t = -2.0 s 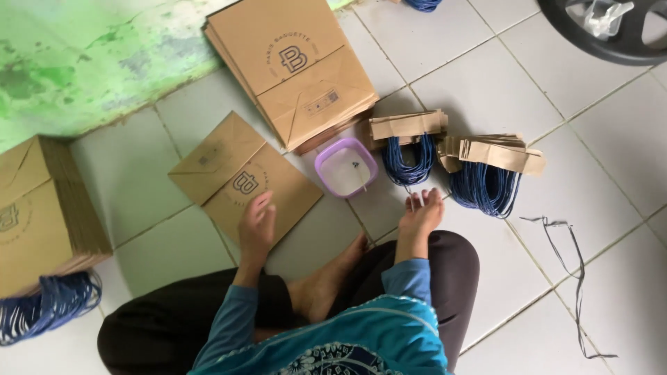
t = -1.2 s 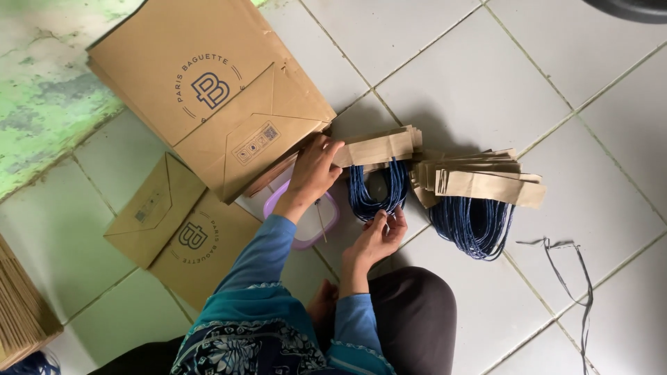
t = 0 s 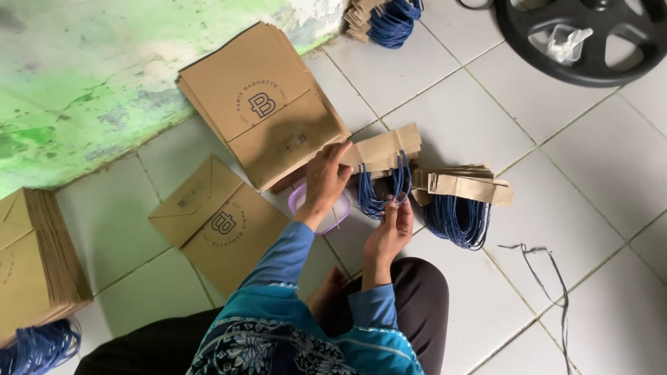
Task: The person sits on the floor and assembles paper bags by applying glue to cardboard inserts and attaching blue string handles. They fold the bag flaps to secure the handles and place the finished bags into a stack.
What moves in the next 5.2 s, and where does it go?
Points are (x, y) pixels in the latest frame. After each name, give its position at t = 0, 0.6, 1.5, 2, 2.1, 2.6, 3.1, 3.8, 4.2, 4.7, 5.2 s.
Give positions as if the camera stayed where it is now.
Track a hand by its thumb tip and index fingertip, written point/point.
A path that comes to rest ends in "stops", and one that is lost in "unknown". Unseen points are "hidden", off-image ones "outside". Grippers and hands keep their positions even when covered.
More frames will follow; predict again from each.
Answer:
blue string handle with cardboard strip: (379, 149) (338, 178) (366, 152) (266, 295) (264, 300) (295, 288) (293, 279) (254, 279) (263, 272) (254, 274) (250, 279)
blue string handle with cardboard strip: (379, 151) (323, 197) (361, 152) (249, 313) (248, 318) (278, 305) (272, 315) (240, 332) stops
left hand: (350, 169)/(351, 142) (317, 219)/(307, 194) (337, 173)/(351, 150) (254, 308)/(255, 295) (256, 310)/(253, 296) (265, 286)/(269, 290) (264, 288)/(244, 270) (230, 289)/(243, 271) (243, 285)/(254, 267) (231, 284)/(242, 263) (221, 287)/(237, 267)
right hand: (393, 203)/(404, 195) (379, 224)/(384, 209) (378, 190)/(374, 182) (283, 276)/(286, 262) (296, 274)/(292, 266) (314, 276)/(309, 264) (300, 272)/(306, 271) (267, 295)/(263, 282) (335, 220)/(343, 217) (336, 229)/(335, 225) (336, 228)/(335, 224)

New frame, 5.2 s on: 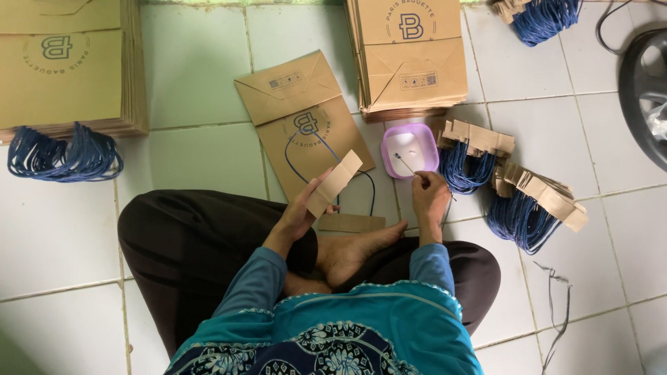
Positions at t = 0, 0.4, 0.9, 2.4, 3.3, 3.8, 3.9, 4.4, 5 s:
thin glue brush: (407, 167) (408, 167) (357, 201) (385, 180) (382, 186) (386, 186) (384, 187) (383, 191) (370, 201)
left hand: (317, 177)/(332, 167) (318, 177)/(333, 168) (318, 178)/(335, 168) (321, 183)/(345, 176) (320, 184)/(344, 179) (317, 184)/(341, 179) (318, 185)/(339, 178) stops
right hand: (417, 178)/(417, 174) (417, 178)/(417, 175) (377, 215)/(376, 210) (401, 200)/(400, 194) (398, 203)/(395, 198) (405, 205)/(400, 197) (402, 207)/(398, 198) (400, 209)/(397, 203) (388, 216)/(385, 214)

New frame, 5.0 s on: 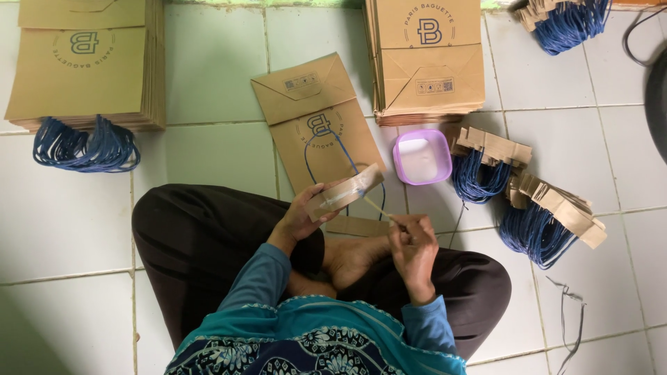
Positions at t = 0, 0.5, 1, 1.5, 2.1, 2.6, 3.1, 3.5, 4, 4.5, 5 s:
thin glue brush: (377, 206) (371, 208) (380, 202) (381, 199) (369, 199) (374, 197) (375, 198) (345, 212) stops
right hand: (395, 223)/(391, 221) (386, 224)/(382, 220) (396, 222)/(392, 216) (396, 217)/(393, 210) (383, 221)/(381, 214) (389, 218)/(387, 212) (392, 220)/(388, 213) (345, 233)/(344, 229) (366, 228)/(362, 220) (363, 227)/(362, 220) (377, 224)/(368, 219)

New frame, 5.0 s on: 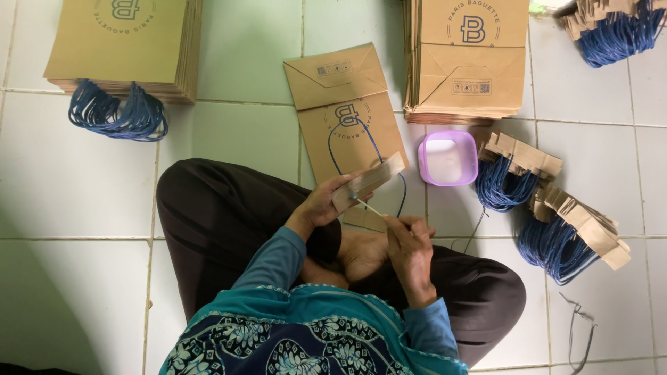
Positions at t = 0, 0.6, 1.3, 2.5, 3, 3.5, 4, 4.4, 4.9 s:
single brown paper bag: (346, 115) (346, 115) (346, 115) (346, 115) (346, 115) (346, 115) (345, 112) (324, 85) (318, 80)
blue string handle with cardboard strip: (368, 182) (370, 184) (368, 184) (366, 185) (368, 185) (378, 179) (444, 158) (356, 168) (339, 157)
thin glue brush: (369, 207) (374, 208) (365, 212) (392, 200) (453, 167) (448, 169) stops
left hand: (351, 174)/(368, 167) (352, 176)/(369, 169) (349, 174)/(365, 169) (345, 178)/(361, 174) (346, 180)/(361, 176) (356, 197)/(383, 179) (350, 182)/(353, 146) (323, 137)/(322, 134) (322, 129)/(323, 128)
right hand: (399, 220)/(390, 214) (393, 219)/(390, 216) (384, 226)/(379, 220) (409, 219)/(404, 214) (465, 183)/(465, 182) (399, 203)/(403, 197) (458, 186)/(454, 184) (384, 188)/(388, 176) (364, 175)/(363, 168)

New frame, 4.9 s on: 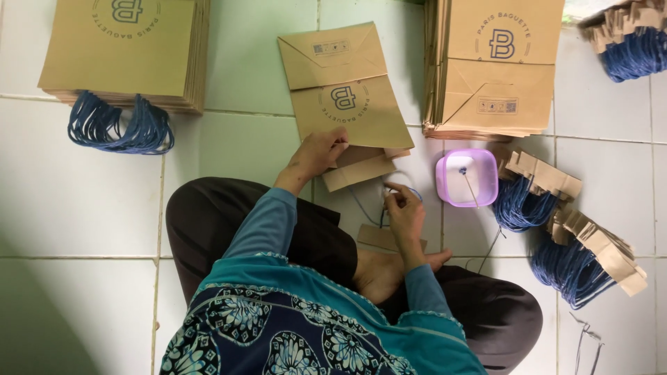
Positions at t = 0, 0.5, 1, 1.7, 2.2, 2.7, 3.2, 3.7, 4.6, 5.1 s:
left hand: (344, 145)/(345, 144) (350, 155)/(351, 151) (352, 158)/(351, 154) (354, 160)/(353, 156) (354, 162)/(354, 157) (354, 165)/(353, 158) (347, 174)/(352, 159) (356, 189)/(352, 158) (353, 160)/(356, 137) (352, 162)/(355, 138)
right hand: (386, 193)/(385, 185) (386, 176)/(384, 170) (383, 179)/(381, 172) (385, 178)/(381, 172) (385, 178)/(381, 171) (384, 179)/(381, 172) (383, 180)/(381, 172) (354, 154)/(356, 135) (354, 158)/(364, 135) (345, 156)/(355, 136)

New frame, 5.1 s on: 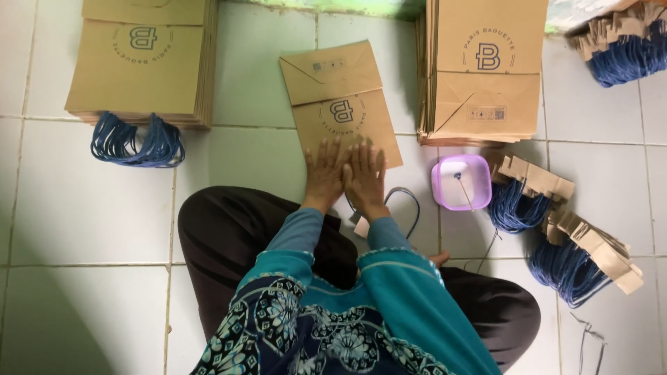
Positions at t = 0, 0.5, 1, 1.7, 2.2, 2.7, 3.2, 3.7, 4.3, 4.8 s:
blue string handle with cardboard strip: (367, 226) (398, 265) (415, 273) (489, 338) (501, 292) (495, 287) (512, 272) (493, 289) (476, 281) (469, 286)
left hand: (350, 171)/(352, 148) (352, 169)/(353, 147) (350, 190)/(357, 177) (383, 214)/(391, 231) (347, 219)/(395, 206) (375, 213)/(391, 198) (372, 205)/(388, 192) (369, 205)/(385, 194) stops
right hand: (343, 165)/(352, 146) (393, 248)/(397, 237) (394, 237)/(401, 229) (416, 234)/(410, 228) (431, 217)/(431, 214) (462, 207)/(469, 202) (475, 208)/(476, 204) (472, 211)/(472, 211) stops

